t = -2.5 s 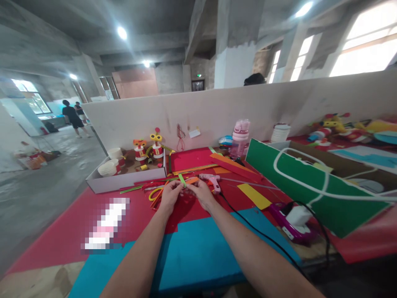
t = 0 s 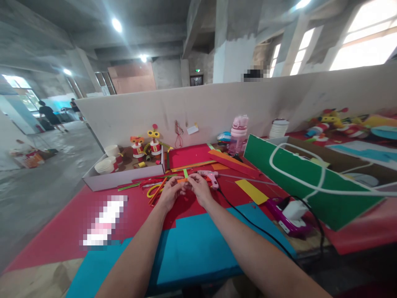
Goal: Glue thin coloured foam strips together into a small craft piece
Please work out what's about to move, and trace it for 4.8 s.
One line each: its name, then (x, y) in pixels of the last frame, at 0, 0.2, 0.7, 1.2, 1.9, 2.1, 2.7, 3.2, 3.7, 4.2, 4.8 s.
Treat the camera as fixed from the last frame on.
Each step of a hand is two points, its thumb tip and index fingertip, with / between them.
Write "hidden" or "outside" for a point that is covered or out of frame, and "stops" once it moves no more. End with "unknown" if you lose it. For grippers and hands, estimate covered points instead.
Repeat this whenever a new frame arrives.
left hand: (186, 184)/(184, 179) (185, 182)/(181, 184) (185, 182)/(182, 186) (183, 181)/(181, 184) (184, 181)/(182, 184) (183, 181)/(180, 185) (181, 181)/(179, 186) (181, 179)/(179, 184) (182, 179)/(182, 180) (184, 181)/(183, 182) (185, 182)/(183, 184)

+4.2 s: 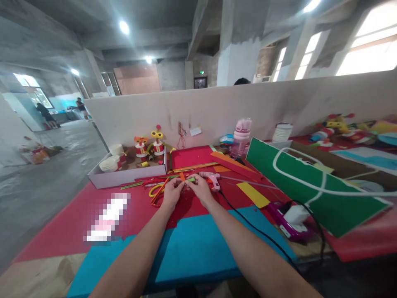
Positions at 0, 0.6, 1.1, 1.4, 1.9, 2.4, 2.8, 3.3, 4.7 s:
right hand: (185, 181)/(188, 179) (189, 176)/(189, 179) (190, 176)/(191, 179) (197, 170)/(193, 178) (192, 174)/(195, 183) (185, 179)/(186, 181) (190, 175)/(190, 179) (198, 171)/(194, 173) (188, 178)/(189, 180)

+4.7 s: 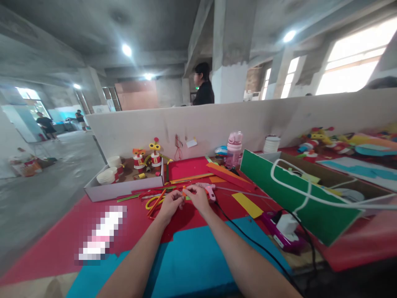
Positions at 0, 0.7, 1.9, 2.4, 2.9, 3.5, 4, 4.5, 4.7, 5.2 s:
right hand: (184, 189)/(185, 191) (184, 190)/(185, 192) (182, 191)/(185, 194) (187, 186)/(187, 191) (186, 185)/(188, 193) (192, 182)/(192, 191) (185, 187)/(188, 193) (182, 189)/(185, 196) (187, 185)/(189, 192) (181, 190)/(186, 197)

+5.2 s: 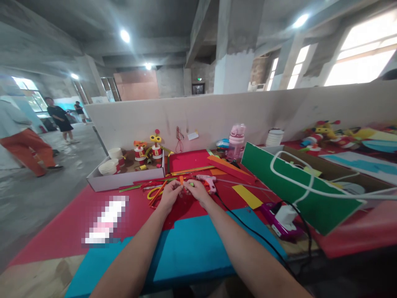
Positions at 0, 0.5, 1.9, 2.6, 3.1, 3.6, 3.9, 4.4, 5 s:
right hand: (182, 181)/(186, 188) (185, 178)/(188, 187) (191, 174)/(193, 184) (187, 177)/(189, 183) (192, 174)/(192, 181) (188, 177)/(192, 181) (186, 178)/(188, 185) (192, 174)/(194, 181) (190, 175)/(193, 181)

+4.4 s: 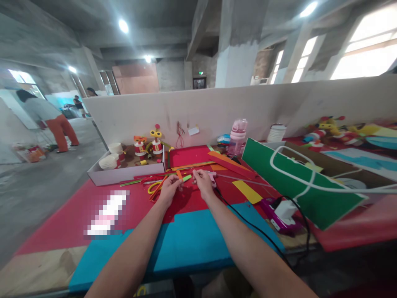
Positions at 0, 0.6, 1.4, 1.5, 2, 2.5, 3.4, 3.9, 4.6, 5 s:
right hand: (192, 169)/(194, 176) (190, 170)/(193, 176) (192, 168)/(192, 178) (186, 172)/(188, 181) (193, 168)/(194, 178) (188, 172)/(191, 180) (187, 171)/(189, 181) (191, 169)/(193, 178) (191, 169)/(192, 179) (185, 174)/(189, 182)

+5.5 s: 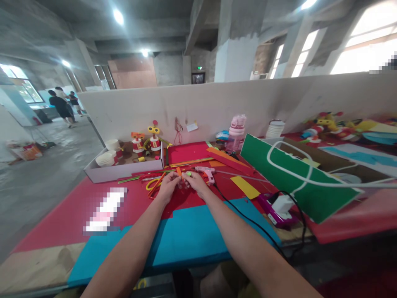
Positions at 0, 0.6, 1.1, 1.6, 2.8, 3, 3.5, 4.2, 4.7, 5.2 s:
right hand: (181, 173)/(185, 180) (181, 172)/(185, 180) (188, 167)/(189, 176) (185, 169)/(188, 176) (182, 174)/(184, 176) (179, 176)/(181, 178) (181, 177)/(183, 176) (181, 176)/(184, 176) stops

